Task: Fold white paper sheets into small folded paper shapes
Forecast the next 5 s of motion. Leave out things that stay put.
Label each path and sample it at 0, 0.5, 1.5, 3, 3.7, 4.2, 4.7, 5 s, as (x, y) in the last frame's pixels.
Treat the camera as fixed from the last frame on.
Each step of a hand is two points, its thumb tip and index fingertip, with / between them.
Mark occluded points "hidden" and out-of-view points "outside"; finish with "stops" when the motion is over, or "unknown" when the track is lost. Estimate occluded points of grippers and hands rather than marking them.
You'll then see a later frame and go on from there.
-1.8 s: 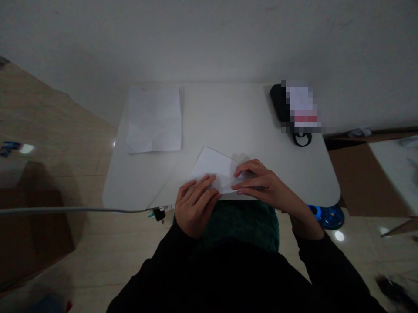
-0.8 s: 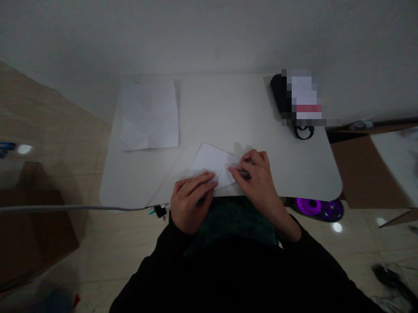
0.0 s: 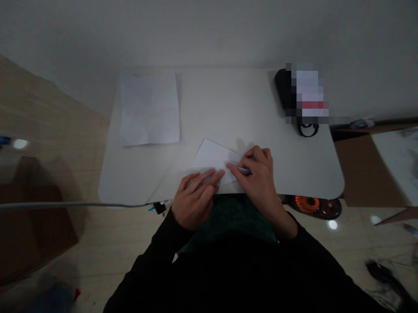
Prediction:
left hand: (210, 193)/(220, 195) (217, 194)/(228, 183) (216, 194)/(227, 179) (216, 190)/(225, 178) (221, 192)/(227, 178) (213, 194)/(225, 181) (217, 179)/(214, 178) (221, 169)/(212, 168)
right hand: (228, 165)/(237, 174) (235, 170)/(236, 164) (253, 170)/(249, 166) (224, 195)/(224, 199) (243, 166)/(242, 170) (235, 182)/(227, 176) (238, 185)/(230, 179) (238, 188)/(229, 180)

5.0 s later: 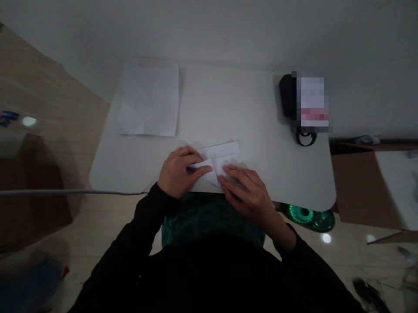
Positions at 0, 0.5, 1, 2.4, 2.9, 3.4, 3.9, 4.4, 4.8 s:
left hand: (212, 168)/(204, 167) (212, 164)/(204, 163) (217, 162)/(204, 163) (212, 158)/(205, 156) (203, 176)/(206, 171) (214, 199)/(217, 186) (198, 188)/(203, 174) (189, 180)/(193, 165) (203, 190)/(205, 175)
right hand: (227, 189)/(219, 180) (228, 195)/(216, 184) (226, 196)/(217, 185) (219, 194)/(211, 180) (227, 192)/(210, 179) (228, 186)/(209, 180) (233, 185)/(210, 182) stops

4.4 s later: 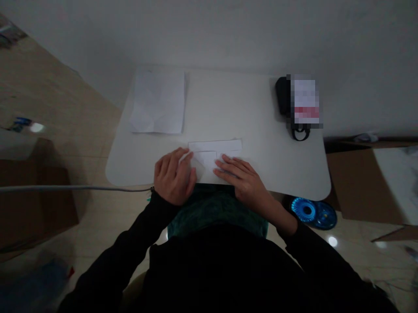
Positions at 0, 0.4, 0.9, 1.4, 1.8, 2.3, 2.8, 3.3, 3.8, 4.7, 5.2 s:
folded white paper: (215, 156) (215, 156) (223, 149) (220, 148) (221, 144) (220, 139) (221, 132) (222, 131) (223, 130) (221, 136) (224, 143)
left hand: (194, 172)/(198, 157) (207, 181)/(209, 167) (220, 179)/(218, 157) (229, 169)/(216, 145) (219, 158)/(217, 140) (219, 150)/(220, 139) (220, 138)/(219, 139) (215, 137)/(212, 137) (223, 136)/(216, 129) (198, 140)/(209, 140) (209, 124)/(219, 128)
right hand: (235, 176)/(214, 172) (233, 176)/(214, 171) (220, 169)/(212, 160) (247, 146)/(224, 134) (229, 151)/(223, 145) (231, 144)/(224, 142) (226, 137)/(226, 140) (223, 135)/(230, 135) (223, 133)/(229, 127) (238, 129)/(245, 120) (225, 166)/(224, 141)

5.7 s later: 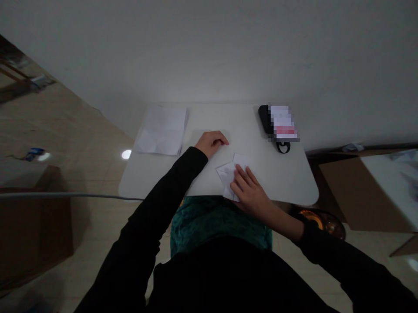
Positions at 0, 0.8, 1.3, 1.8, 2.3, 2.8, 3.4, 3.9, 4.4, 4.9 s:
folded white paper: (234, 177) (254, 149) (230, 137) (228, 149) (224, 179) (224, 182) (224, 181) (227, 177) stops
left hand: (216, 143)/(227, 146) (234, 144)/(235, 140) (225, 137)/(221, 122) (219, 149)/(221, 148) (221, 197)/(222, 174) (217, 191)/(220, 184) (216, 191)/(218, 189) (222, 182)/(217, 181) (225, 181)/(219, 180) (224, 179)/(219, 174)
right hand: (229, 198)/(228, 187) (259, 154)/(258, 161) (243, 135)/(245, 137) (239, 154)/(235, 152) (231, 198)/(228, 176) (232, 198)/(230, 183) (235, 193)/(232, 187) (232, 181)/(235, 182) (231, 181)/(239, 179) (230, 176)/(239, 177)

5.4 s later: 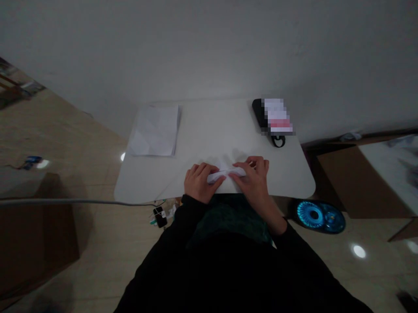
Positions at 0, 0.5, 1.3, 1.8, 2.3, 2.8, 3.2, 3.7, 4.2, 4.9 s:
folded white paper: (225, 175) (227, 175) (227, 177) (225, 176) (223, 176) (220, 160) (219, 146) (217, 140) (220, 135) (221, 138)
left hand: (225, 177)/(217, 173) (223, 175)/(217, 172) (218, 175)/(217, 174) (204, 179)/(212, 179) (209, 186)/(207, 180) (215, 171)/(215, 161) (214, 137)/(216, 142) (220, 137)/(221, 116) (222, 138)/(222, 110) (225, 139)/(226, 128)
right hand: (230, 173)/(232, 169) (228, 187)/(224, 177) (241, 177)/(237, 173) (243, 176)/(240, 172) (239, 176)/(238, 173) (232, 162)/(232, 162) (234, 134)/(236, 129) (233, 125)/(235, 118) (239, 118)/(235, 127) (232, 135)/(229, 138)

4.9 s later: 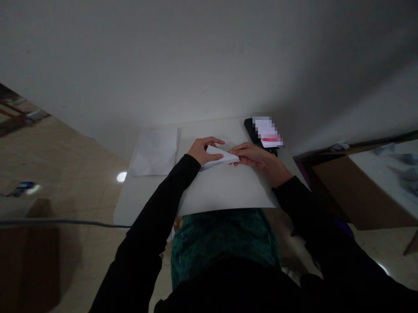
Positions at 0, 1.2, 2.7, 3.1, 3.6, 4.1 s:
folded white paper: (219, 156) (219, 159) (218, 139) stops
left hand: (223, 157)/(224, 147) (222, 152)/(220, 151) (210, 136)/(194, 120) (209, 134)/(205, 135) (206, 134)/(206, 132) (205, 135)/(204, 132)
right hand: (230, 153)/(226, 156) (224, 156)/(226, 159) (232, 142)/(231, 143) (228, 143)/(227, 146) stops

